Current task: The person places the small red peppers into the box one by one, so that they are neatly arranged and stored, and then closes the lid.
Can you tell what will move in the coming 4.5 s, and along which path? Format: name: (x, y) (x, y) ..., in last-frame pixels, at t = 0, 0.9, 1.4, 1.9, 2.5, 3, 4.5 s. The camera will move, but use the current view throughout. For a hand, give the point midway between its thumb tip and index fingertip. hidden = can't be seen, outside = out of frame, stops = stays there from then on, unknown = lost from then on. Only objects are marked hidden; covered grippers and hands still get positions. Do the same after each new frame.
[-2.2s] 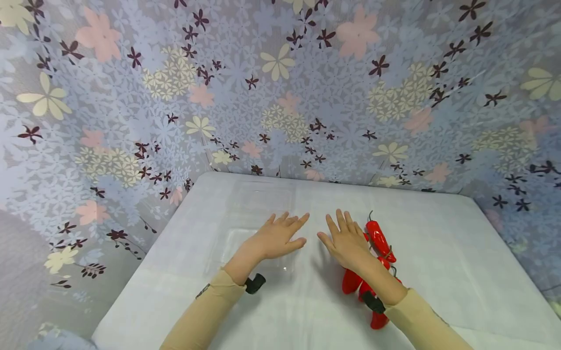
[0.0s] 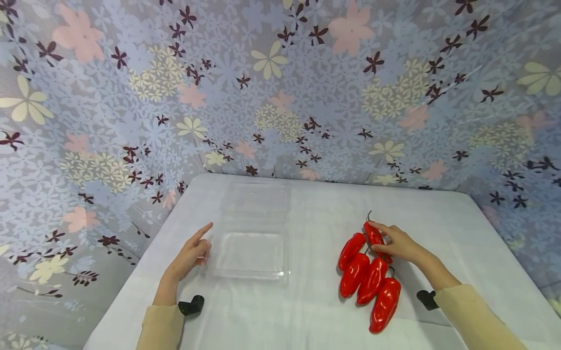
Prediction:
clear plastic clamshell box: (253, 231) (274, 241) (284, 249) (286, 253) stops
red pepper: (376, 240) (375, 240) (374, 239) (374, 225) (328, 224) (286, 270) (278, 296)
left hand: (220, 233) (241, 238) (249, 248) (249, 253) stops
right hand: (376, 235) (373, 236) (372, 236) (378, 216) (335, 216) (290, 263) (282, 293)

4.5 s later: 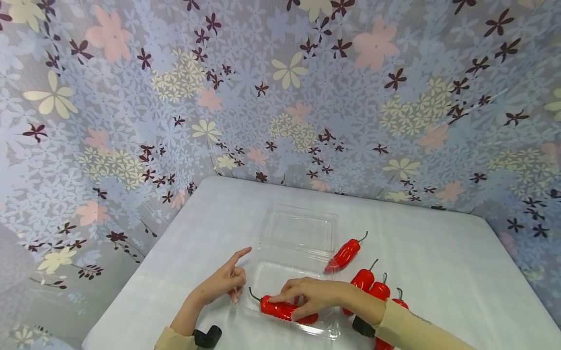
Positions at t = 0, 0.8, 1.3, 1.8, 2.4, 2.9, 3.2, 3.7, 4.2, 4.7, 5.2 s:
clear plastic clamshell box: (294, 266) (273, 261) (261, 260) (261, 261) (261, 261) (261, 261) (264, 259) (278, 259) (283, 260) stops
red pepper: (288, 310) (277, 304) stops
red pepper: (344, 255) (344, 255) (344, 255) (340, 258) (337, 257) (343, 247) (351, 233) (342, 227) (309, 248) (286, 266) (280, 281)
left hand: (256, 263) (232, 259) (221, 262) (221, 264) (222, 265) (223, 265) (226, 262) (239, 258) (242, 259) stops
right hand: (287, 305) (357, 234) (354, 248) (346, 249) (338, 250) (342, 240) (351, 225) (342, 219) (308, 243) (284, 265) (279, 284)

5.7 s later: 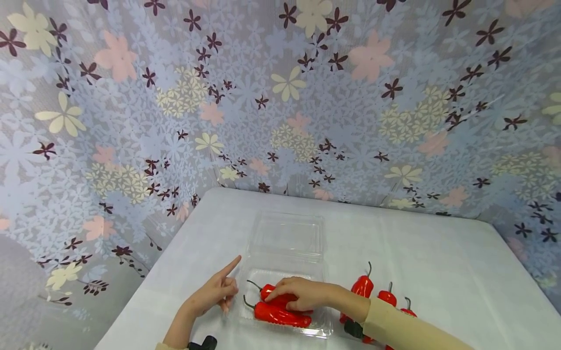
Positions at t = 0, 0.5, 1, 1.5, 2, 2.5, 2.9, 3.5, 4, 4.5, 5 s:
red pepper: (402, 328) (402, 328) (402, 328) (402, 328) (402, 328) (402, 334) (400, 333) (396, 329) (417, 302) (386, 256) (332, 226)
right hand: (284, 304) (294, 267) (365, 236) (419, 286) (409, 314) (406, 317) (400, 315) (395, 313) (423, 277) (392, 237) (336, 213)

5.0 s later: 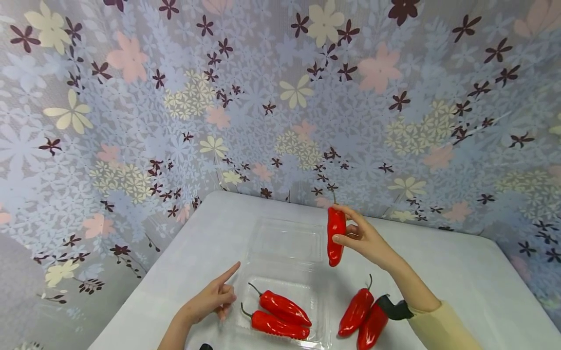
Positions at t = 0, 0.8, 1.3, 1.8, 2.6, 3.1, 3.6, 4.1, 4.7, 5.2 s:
red pepper: (336, 235) (287, 268) (285, 281) (285, 287) (288, 291) stops
right hand: (340, 222) (282, 267) (281, 283) (281, 290) (282, 287) (309, 242) (382, 233) (388, 283) (377, 305) (376, 306)

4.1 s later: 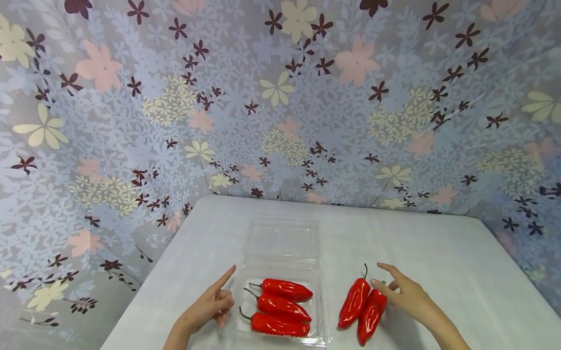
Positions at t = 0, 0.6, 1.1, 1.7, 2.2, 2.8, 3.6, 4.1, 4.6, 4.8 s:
red pepper: (372, 315) (371, 315) (371, 315) (380, 309) (394, 276) (375, 243) (297, 244) (280, 268) (279, 297) (280, 302)
right hand: (380, 271) (372, 293) (370, 295) (380, 287) (398, 254) (377, 223) (296, 232) (274, 263) (269, 290) (269, 295)

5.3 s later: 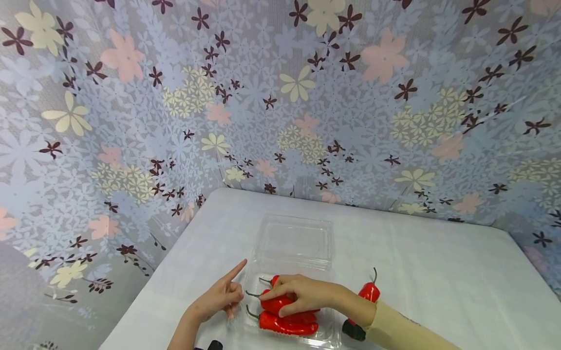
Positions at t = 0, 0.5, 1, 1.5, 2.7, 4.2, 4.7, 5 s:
red pepper: (364, 303) (364, 303) (364, 303) (364, 303) (363, 308) (359, 307) (366, 271) (343, 259)
right hand: (277, 305) (277, 305) (280, 284) (339, 222) (370, 290) (360, 290) (369, 255) (341, 244)

